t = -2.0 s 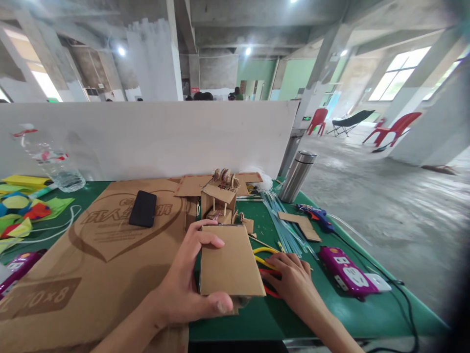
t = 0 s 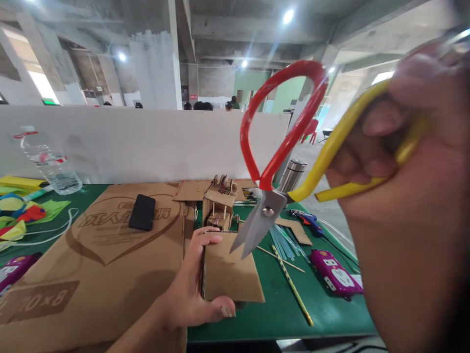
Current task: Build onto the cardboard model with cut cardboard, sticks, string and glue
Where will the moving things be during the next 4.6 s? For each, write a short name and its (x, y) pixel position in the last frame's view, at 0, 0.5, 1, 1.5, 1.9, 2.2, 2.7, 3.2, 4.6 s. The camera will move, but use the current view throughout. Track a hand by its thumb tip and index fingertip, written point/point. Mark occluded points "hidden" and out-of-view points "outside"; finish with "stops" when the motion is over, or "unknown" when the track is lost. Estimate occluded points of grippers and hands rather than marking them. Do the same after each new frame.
red and yellow handled scissors: (283, 181) (277, 187) (275, 186) (276, 186) (276, 186) (292, 191) (288, 191) (295, 193) (301, 197)
cardboard box model with flat square top: (231, 271) (230, 270) (231, 270) (231, 271) (230, 283) (232, 296) (230, 292) stops
left hand: (236, 320)/(223, 242) (235, 317)/(224, 242) (236, 316)/(228, 248) (237, 309)/(228, 254) (234, 292)/(236, 265) (237, 259)/(238, 274) (238, 252)/(236, 261) (237, 253)/(235, 261) (230, 245)/(230, 255)
right hand: (372, 82)/(401, 114) (366, 93)/(390, 101) (365, 95)/(385, 106) unknown

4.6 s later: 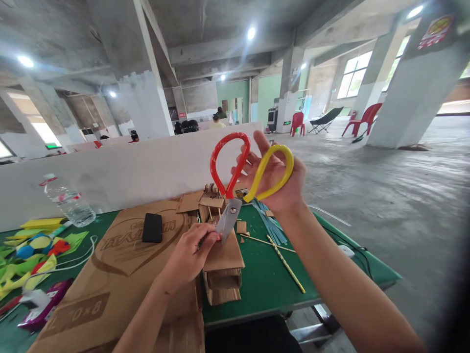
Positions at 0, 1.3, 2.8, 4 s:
red and yellow handled scissors: (241, 191) (234, 199) (199, 203) (197, 208)
left hand: (216, 233)/(219, 242) (211, 233)/(216, 227) (207, 242)/(213, 234) (209, 243)/(226, 252)
right hand: (277, 144)/(249, 144) (236, 130)/(225, 158) (207, 167)/(200, 152) (202, 171)/(198, 152)

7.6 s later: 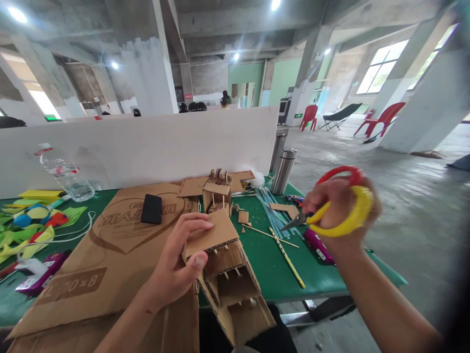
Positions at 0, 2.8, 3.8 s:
red and yellow handled scissors: (327, 211) (242, 244) (242, 244)
cardboard box model with flat square top: (224, 263) (205, 232) (205, 235)
bundle of white string: (256, 179) (253, 123) (301, 185)
left hand: (205, 252)/(213, 230) (194, 236)/(206, 232) (282, 258)/(286, 239)
right hand: (253, 235)/(254, 232) (265, 118)/(269, 113) (327, 181)/(343, 182)

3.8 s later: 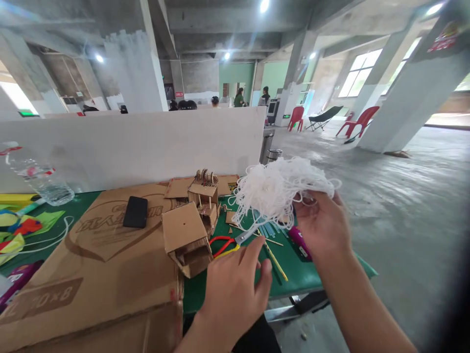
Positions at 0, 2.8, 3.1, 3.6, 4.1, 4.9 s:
bundle of white string: (279, 188) (302, 191) (276, 197) (274, 194) (261, 208) (275, 201)
left hand: (261, 262)/(266, 242) (239, 316)/(232, 312) (271, 244)/(264, 235) (249, 251)/(247, 253) (231, 259)/(239, 290) (233, 281)/(223, 317)
right hand: (305, 184)/(319, 184) (317, 187)/(338, 185) (297, 196)/(315, 193) (292, 191)/(309, 191) (282, 193)/(294, 191) (296, 186)/(305, 184)

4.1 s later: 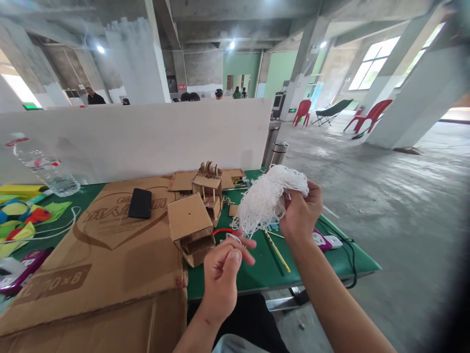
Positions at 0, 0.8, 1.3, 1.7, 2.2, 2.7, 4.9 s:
bundle of white string: (269, 196) (284, 190) (281, 193) (279, 187) (281, 188) (265, 202) (246, 223)
left hand: (236, 247)/(244, 277) (238, 269)/(227, 302) (245, 276)/(236, 314) (264, 244)/(249, 228) (256, 251)/(256, 273) (248, 278)/(245, 314) (202, 285)/(192, 335)
right hand: (289, 184)/(301, 183) (302, 178)/(312, 177) (302, 182)/(311, 178) (292, 189)/(309, 188) (296, 186)/(317, 186) (279, 189)/(294, 185) (240, 239)/(232, 239)

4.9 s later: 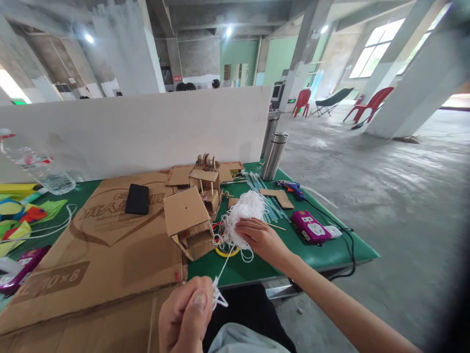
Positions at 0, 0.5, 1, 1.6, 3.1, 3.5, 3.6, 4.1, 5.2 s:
right hand: (239, 232)/(230, 232) (248, 222)/(241, 221) (248, 222)/(241, 221) (250, 227)/(243, 223) (246, 220)/(240, 216) (247, 220)/(240, 218) (248, 220)/(239, 217) (250, 224)/(241, 217) (249, 226)/(242, 220)

